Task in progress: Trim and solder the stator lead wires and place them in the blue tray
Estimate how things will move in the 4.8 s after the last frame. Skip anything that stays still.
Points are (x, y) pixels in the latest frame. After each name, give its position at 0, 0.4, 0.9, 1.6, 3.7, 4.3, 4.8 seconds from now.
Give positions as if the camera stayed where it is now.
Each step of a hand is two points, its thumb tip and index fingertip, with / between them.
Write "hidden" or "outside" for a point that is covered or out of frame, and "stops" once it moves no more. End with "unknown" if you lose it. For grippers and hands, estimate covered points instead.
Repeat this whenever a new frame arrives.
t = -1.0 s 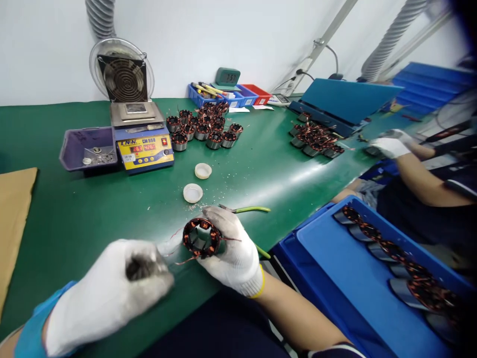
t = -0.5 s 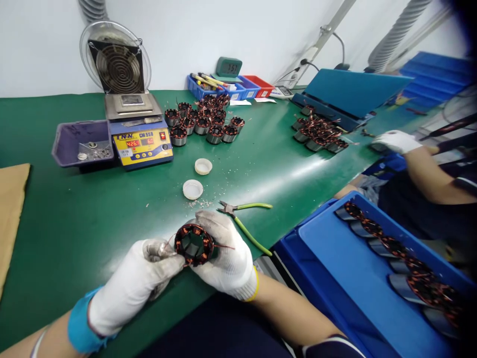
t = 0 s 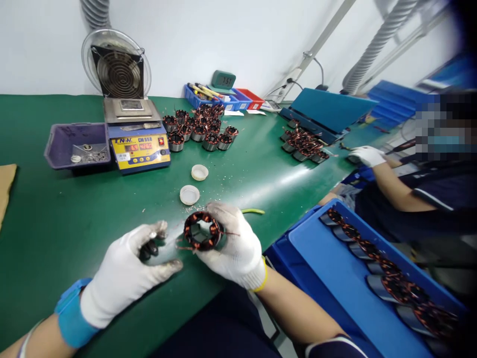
copper-wound stator with lead wires: (202, 232) (203, 184) (200, 179) hidden (148, 81) (131, 75) (127, 83)
left hand: (175, 257)/(164, 232) (170, 241)/(163, 221) (167, 239)/(165, 222) (167, 235)/(164, 221) (162, 237)/(168, 227) stops
right hand: (198, 239)/(204, 205) (206, 192)/(197, 172) (203, 190)/(197, 166) (190, 177)/(198, 182) (149, 78)/(143, 69) (136, 93)/(134, 70) (125, 69)/(122, 72)

